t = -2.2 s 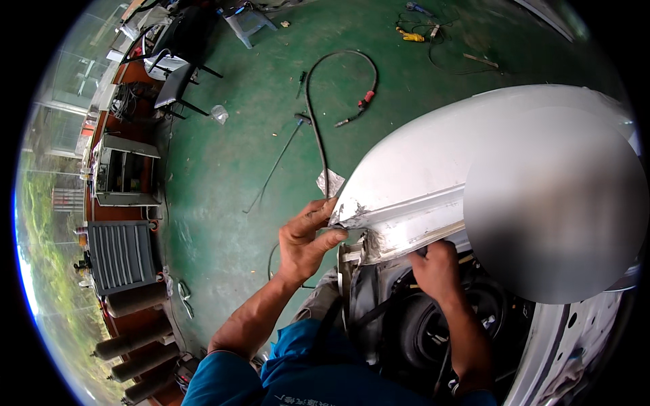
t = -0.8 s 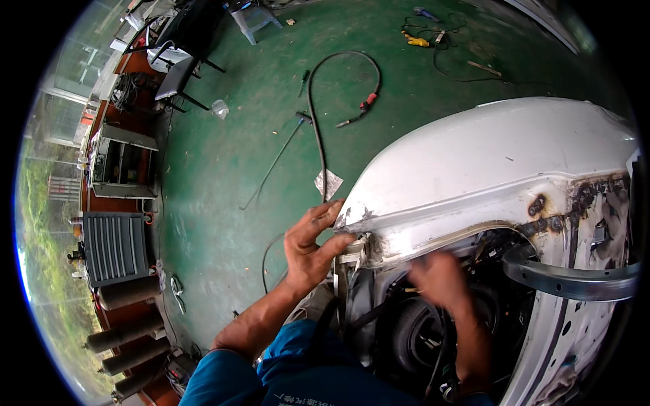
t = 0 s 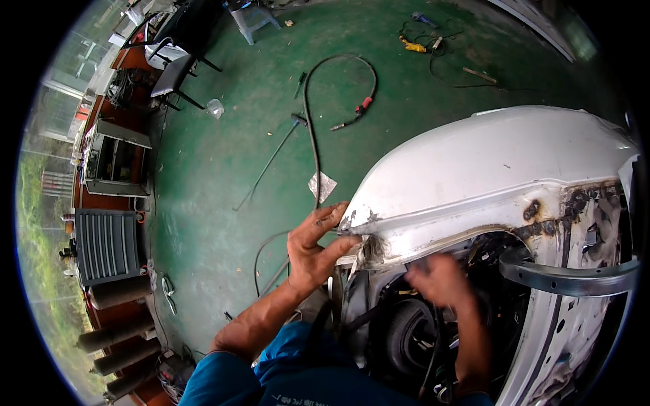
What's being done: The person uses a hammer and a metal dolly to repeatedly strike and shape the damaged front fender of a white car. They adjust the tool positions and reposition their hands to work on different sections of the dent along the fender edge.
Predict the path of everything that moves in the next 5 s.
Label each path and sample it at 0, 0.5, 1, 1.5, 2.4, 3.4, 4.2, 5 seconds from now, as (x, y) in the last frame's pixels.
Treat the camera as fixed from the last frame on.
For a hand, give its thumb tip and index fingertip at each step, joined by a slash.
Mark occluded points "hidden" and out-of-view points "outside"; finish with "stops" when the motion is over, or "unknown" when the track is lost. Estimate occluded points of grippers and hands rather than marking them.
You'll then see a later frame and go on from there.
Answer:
metal body hammer: hidden (455, 295) (381, 372) (309, 367) (316, 232) (320, 227) (314, 198) (332, 172)
left hand: (356, 241)/(345, 208) (367, 243)/(353, 199) (363, 231)/(378, 166) (334, 206)/(397, 214) (350, 209)/(367, 226) (356, 199)/(373, 222) (362, 216)/(374, 233) (365, 203)/(365, 235)
right hand: (410, 273)/(414, 263) (428, 310)/(433, 312) (348, 375)/(351, 381) (294, 360)/(293, 362) (289, 224)/(296, 227) (294, 215)/(296, 215) (297, 184)/(312, 189) (336, 176)/(344, 198)

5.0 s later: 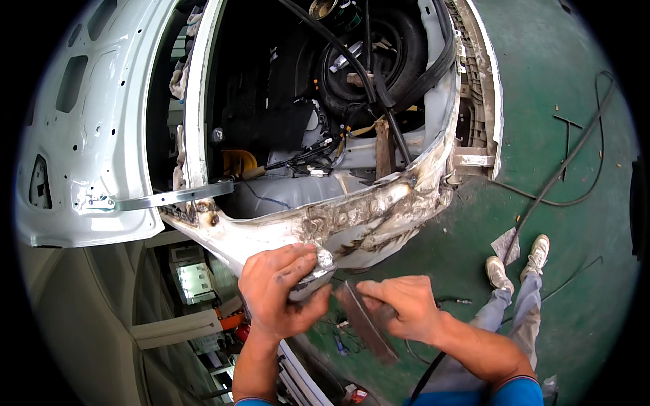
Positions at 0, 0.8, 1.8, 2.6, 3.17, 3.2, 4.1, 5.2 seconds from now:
metal body hammer: (368, 320) (364, 312) (421, 243) (360, 299) (400, 280) (360, 308) (381, 289) (399, 274)
left hand: (323, 282)/(311, 258) (326, 282)/(306, 260) (315, 291)/(281, 260) (324, 294)/(291, 267) (320, 295)/(289, 273) (320, 295)/(288, 273) (318, 300)/(284, 274) (318, 300)/(284, 277)
right hand: (380, 309)/(365, 290) (351, 312)/(343, 281) (419, 258)/(408, 247) (378, 326)/(363, 335) (381, 322)/(372, 334) (371, 331)/(365, 344) (384, 316)/(377, 321) (398, 300)/(390, 306)

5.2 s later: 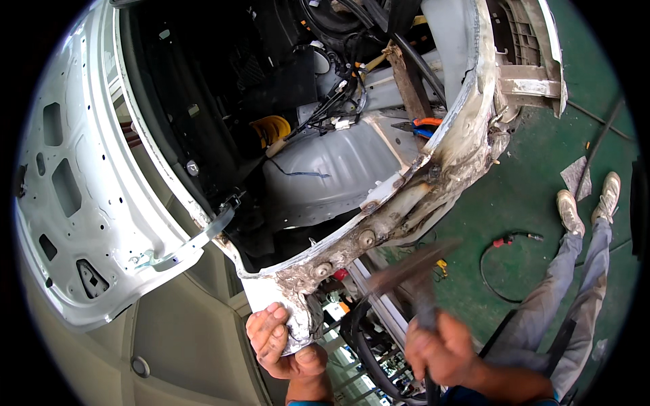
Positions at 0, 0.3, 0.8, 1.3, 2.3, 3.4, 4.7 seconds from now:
metal body hammer: (424, 299) (405, 307) (372, 327) (490, 299) (514, 314) (601, 269) (596, 259)
left hand: (313, 353)/(280, 331) (297, 354)/(276, 327) (289, 359)/(273, 325) (354, 337)/(258, 312) (360, 333)/(317, 316) (345, 316)/(286, 309) (349, 321)/(294, 306)
right hand: (412, 340)/(407, 338) (396, 343)/(406, 346) (377, 356)/(389, 363) (481, 316)/(487, 322) (485, 347)/(504, 337) (578, 339)/(607, 315) (576, 333)/(602, 309)

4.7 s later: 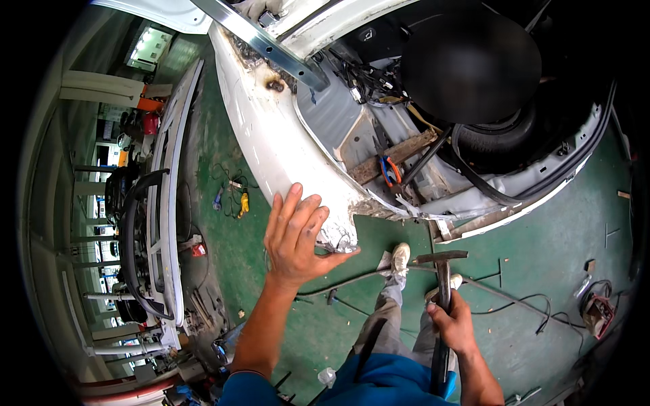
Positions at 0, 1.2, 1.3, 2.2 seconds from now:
metal body hammer: (444, 289) (438, 293) (438, 293) (389, 292)
right hand: (429, 306)/(437, 306) (425, 303)/(431, 304) (425, 304)/(431, 304) (379, 301)/(388, 284)

